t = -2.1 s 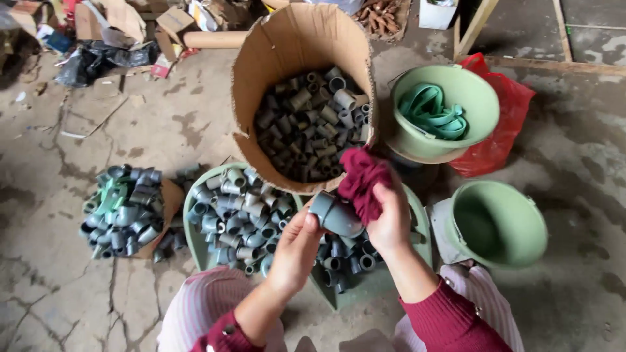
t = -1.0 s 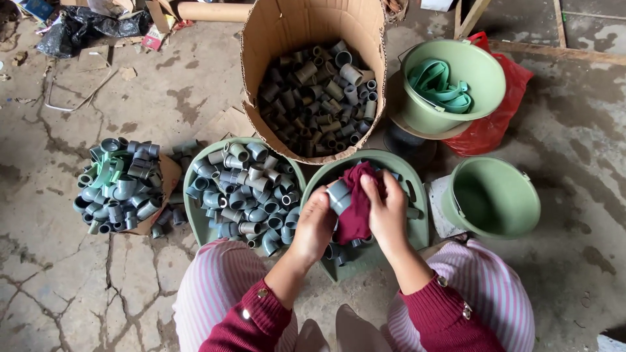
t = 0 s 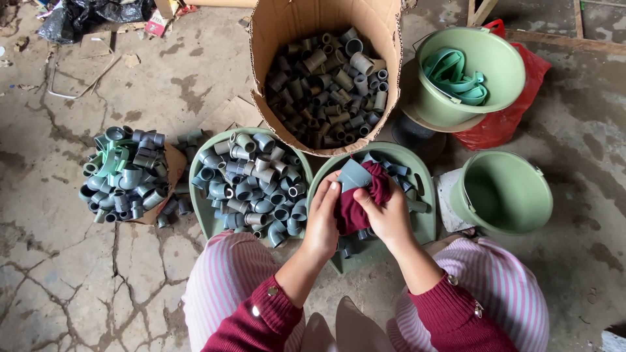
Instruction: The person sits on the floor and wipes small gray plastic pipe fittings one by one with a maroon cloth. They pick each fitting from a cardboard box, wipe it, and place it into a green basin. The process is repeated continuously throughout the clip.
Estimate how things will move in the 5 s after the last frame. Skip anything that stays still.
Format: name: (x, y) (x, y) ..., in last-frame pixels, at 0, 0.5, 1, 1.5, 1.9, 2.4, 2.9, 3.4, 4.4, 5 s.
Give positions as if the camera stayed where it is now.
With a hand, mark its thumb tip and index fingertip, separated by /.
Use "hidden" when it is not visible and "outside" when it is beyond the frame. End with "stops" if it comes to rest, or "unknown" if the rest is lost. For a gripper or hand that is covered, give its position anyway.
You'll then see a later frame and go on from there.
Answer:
maroon cloth: (362, 198) (362, 204) (391, 185) (375, 197) (378, 182) (371, 173) (355, 191) (383, 187) (373, 194) (381, 190)
gray plastic elbow fitting: (353, 178) (341, 184) (348, 178) (346, 189) (351, 194) (346, 197) (342, 190) (361, 204) (349, 205) (353, 198)
left hand: (336, 179)/(346, 169) (321, 170)/(342, 181) (356, 202)/(355, 184) (366, 222)/(349, 176) (368, 225)/(347, 170) (367, 233)/(350, 211) (360, 226)/(349, 186) (361, 220)/(361, 182) (345, 228)/(353, 188) (367, 220)/(353, 209)
right hand: (354, 188)/(366, 171) (359, 196)/(361, 179) (385, 182)/(397, 162) (373, 195)/(374, 174) (370, 176)/(387, 158) (357, 168)/(366, 163) (332, 211)/(351, 159) (374, 182)/(389, 178) (352, 196)/(371, 178) (367, 183)/(382, 193)

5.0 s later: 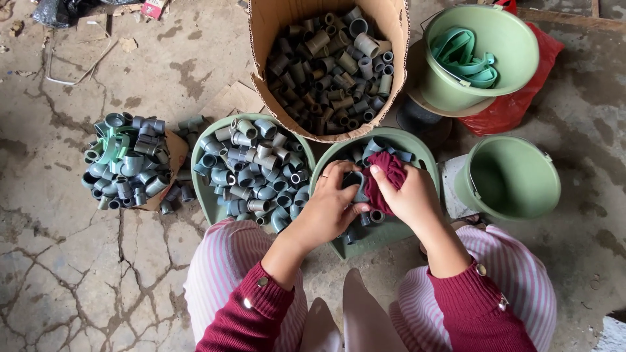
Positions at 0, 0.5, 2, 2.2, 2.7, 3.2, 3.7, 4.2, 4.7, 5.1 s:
maroon cloth: (385, 177) (399, 168) (401, 185) (381, 222) (346, 199) (366, 180) (380, 172) (376, 187) (380, 185) (374, 191)
gray plastic elbow fitting: (356, 186) (379, 202) (375, 170) (371, 173) (363, 172) (355, 171) (348, 170) (345, 178) (347, 192) (348, 168)
left hand: (371, 208)/(356, 197) (371, 211)/(365, 204) (349, 179)/(362, 169) (341, 176)/(357, 172) (334, 163)/(339, 181) (337, 170)/(334, 156) (354, 186)/(347, 178) (331, 174)/(331, 186) (373, 228)/(354, 209) (332, 181)/(334, 198)
right hand: (371, 170)/(387, 181) (383, 160)/(390, 165) (379, 175)/(393, 157) (378, 189)/(372, 171) (346, 216)/(340, 172) (356, 182)/(369, 168) (378, 173)/(385, 159) (370, 193)/(369, 163) (364, 191)/(365, 174) (366, 191)/(378, 178)

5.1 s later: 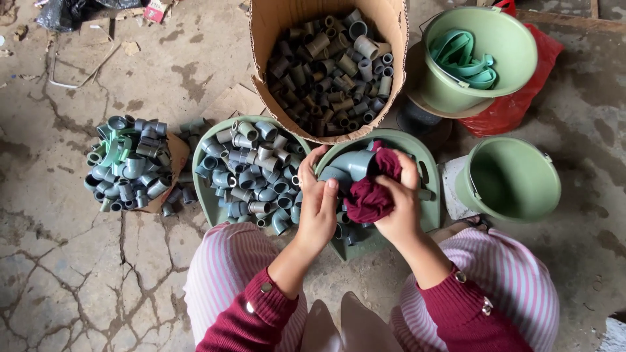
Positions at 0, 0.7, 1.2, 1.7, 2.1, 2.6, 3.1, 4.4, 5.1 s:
maroon cloth: (373, 192) (416, 168) (385, 188) (391, 181) (384, 199) (401, 203) (433, 172) (393, 175) (435, 155)
gray plastic elbow fitting: (347, 168) (364, 172) (351, 189) (363, 169) (363, 169) (371, 177) (387, 192) (356, 200) (301, 206)
left hand: (331, 181)/(333, 198) (357, 204)/(364, 177) (353, 205)/(346, 201) (367, 204)/(357, 189) (345, 193)/(355, 189) (371, 208)/(372, 191) (380, 215)/(379, 206) (336, 163)/(350, 178) (312, 185)/(317, 190)
right hand: (365, 192)/(377, 179) (405, 163)/(400, 155) (375, 193)/(380, 172) (378, 175)/(400, 144) (385, 184)/(396, 167) (373, 189)/(409, 161) (421, 157)/(413, 160) (378, 189)/(376, 179) (449, 157)/(466, 125)

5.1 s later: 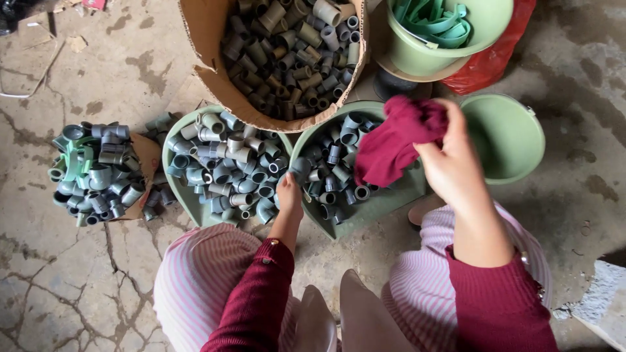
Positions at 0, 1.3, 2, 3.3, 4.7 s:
maroon cloth: (399, 139) (390, 69) (390, 86) (323, 180) (346, 175)
small gray straight pipe fitting: hidden hidden hidden (296, 177) (318, 191)
left hand: (289, 173)/(295, 176) (286, 97)/(287, 95) (311, 109)/(305, 98) (278, 156)/(305, 164) (297, 175)/(305, 182)
right hand: (414, 140)/(429, 100) (397, 68)/(402, 53) (401, 86)/(400, 77) (329, 199)/(317, 181) (323, 163)/(334, 170)

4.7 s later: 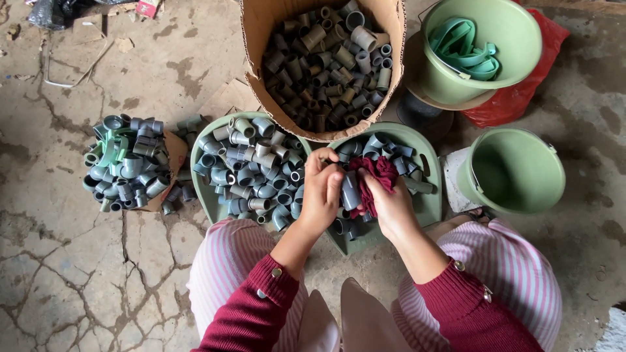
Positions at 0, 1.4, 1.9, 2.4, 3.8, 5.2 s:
maroon cloth: (376, 180) (369, 179) (350, 195) (379, 181) (368, 207) (393, 158)
small gray straight pipe fitting: (350, 191) (342, 182) (325, 164) (344, 172) (352, 195) (357, 195)
left hand: (335, 172)/(339, 181) (322, 164)/(335, 179) (306, 155)/(330, 144) (328, 168)/(343, 177) (355, 192)/(365, 176) (354, 202)/(360, 173)
right hand: (356, 166)/(364, 175) (352, 177)/(366, 166) (338, 194)/(343, 195) (364, 181)/(375, 177) (353, 210)/(364, 213) (379, 152)/(393, 151)

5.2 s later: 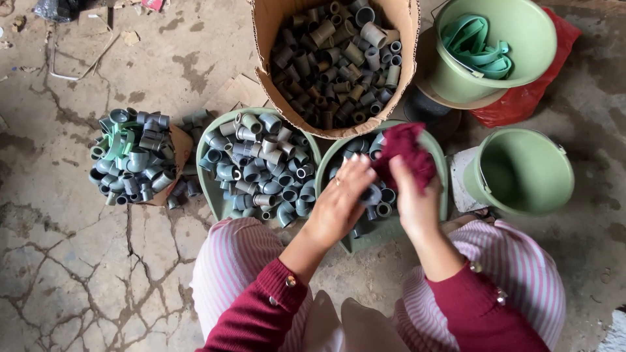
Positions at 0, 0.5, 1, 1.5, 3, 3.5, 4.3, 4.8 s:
maroon cloth: (405, 156) (358, 192) (461, 146) (467, 141) (441, 122) (422, 119) (427, 127) (350, 175)
small gray straight pipe fitting: (369, 194) (339, 168) (336, 166) (346, 186) hidden hidden hidden hidden
small dark gray pipe fitting: hidden hidden hidden hidden hidden hidden (357, 100) (332, 178)
left hand: (366, 201)/(373, 171) (338, 171)/(344, 154) (323, 159)/(349, 167) (337, 175)/(344, 179) (332, 153)/(331, 144) (348, 114)/(350, 112) (366, 101)/(357, 100) (335, 176)/(333, 193)
right hand: (392, 150)/(405, 149) (353, 191)/(354, 174) (479, 124)/(462, 132) (483, 122)/(462, 128) (448, 108)/(435, 111) (435, 102)/(421, 108) (437, 109)/(425, 115) (343, 164)/(347, 167)

